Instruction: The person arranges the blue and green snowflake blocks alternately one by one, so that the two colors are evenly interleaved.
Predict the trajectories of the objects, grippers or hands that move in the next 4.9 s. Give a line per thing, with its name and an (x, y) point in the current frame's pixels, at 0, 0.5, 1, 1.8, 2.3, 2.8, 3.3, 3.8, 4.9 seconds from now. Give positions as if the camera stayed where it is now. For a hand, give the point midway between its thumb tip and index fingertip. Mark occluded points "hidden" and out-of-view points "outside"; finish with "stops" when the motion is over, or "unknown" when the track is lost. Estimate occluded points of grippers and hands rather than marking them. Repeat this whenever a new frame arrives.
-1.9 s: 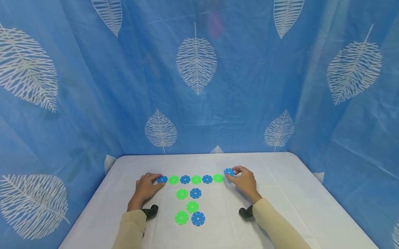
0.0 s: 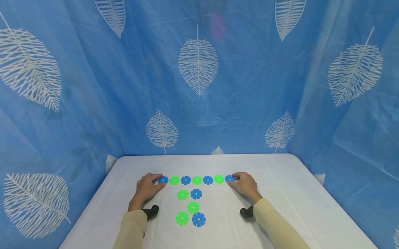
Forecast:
right hand: (232, 179) (232, 179) (231, 177) (220, 174) (209, 181) (197, 195) (193, 204) (191, 207) (191, 209)

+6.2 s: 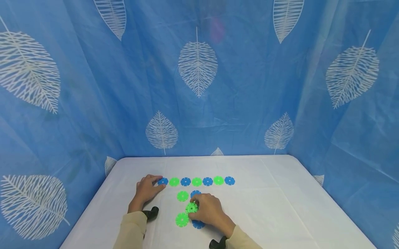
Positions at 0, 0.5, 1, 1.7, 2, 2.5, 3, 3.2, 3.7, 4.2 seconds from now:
green snowflake block: (192, 208) (193, 207) (194, 203) (202, 196) (208, 193) (219, 184) (230, 181) (233, 178) (239, 176) (241, 179)
right hand: (190, 211) (191, 209) (192, 204) (201, 197) (208, 194) (219, 186) (230, 182) (233, 180) (239, 178) (241, 180)

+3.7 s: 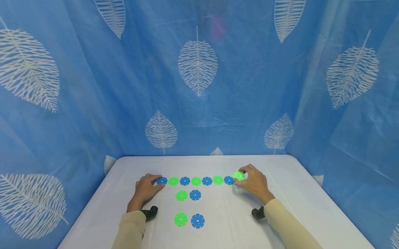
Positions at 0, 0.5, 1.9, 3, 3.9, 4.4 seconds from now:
right hand: (239, 178) (241, 179) (240, 181) (236, 182) (220, 184) (213, 186)

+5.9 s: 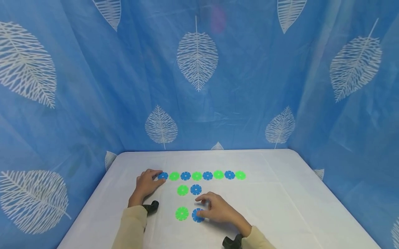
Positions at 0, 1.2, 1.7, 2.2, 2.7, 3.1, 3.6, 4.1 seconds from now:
blue snowflake block: (198, 215) (199, 215) (199, 216) (199, 216) (197, 216) (197, 214) (205, 198) (222, 178)
right hand: (198, 208) (198, 217) (199, 218) (198, 219) (197, 218) (197, 216) (204, 201) (223, 181)

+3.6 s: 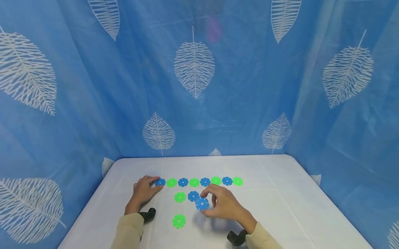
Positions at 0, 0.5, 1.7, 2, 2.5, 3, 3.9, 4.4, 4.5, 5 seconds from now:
blue snowflake block: (202, 204) (219, 184) (248, 177) (250, 180) stops
right hand: (202, 207) (220, 187) (248, 178) (251, 181) (252, 183) (251, 183) (241, 175) (222, 176) (219, 177) (208, 182)

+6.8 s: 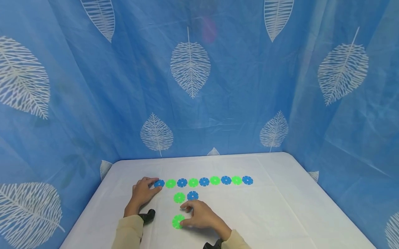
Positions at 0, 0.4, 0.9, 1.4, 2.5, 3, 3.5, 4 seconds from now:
green snowflake block: (178, 221) (178, 221) (178, 221) (179, 222) (177, 222) (177, 224) (180, 215) (193, 200)
right hand: (181, 219) (179, 222) (179, 224) (180, 224) (178, 224) (178, 226) (181, 217) (194, 202)

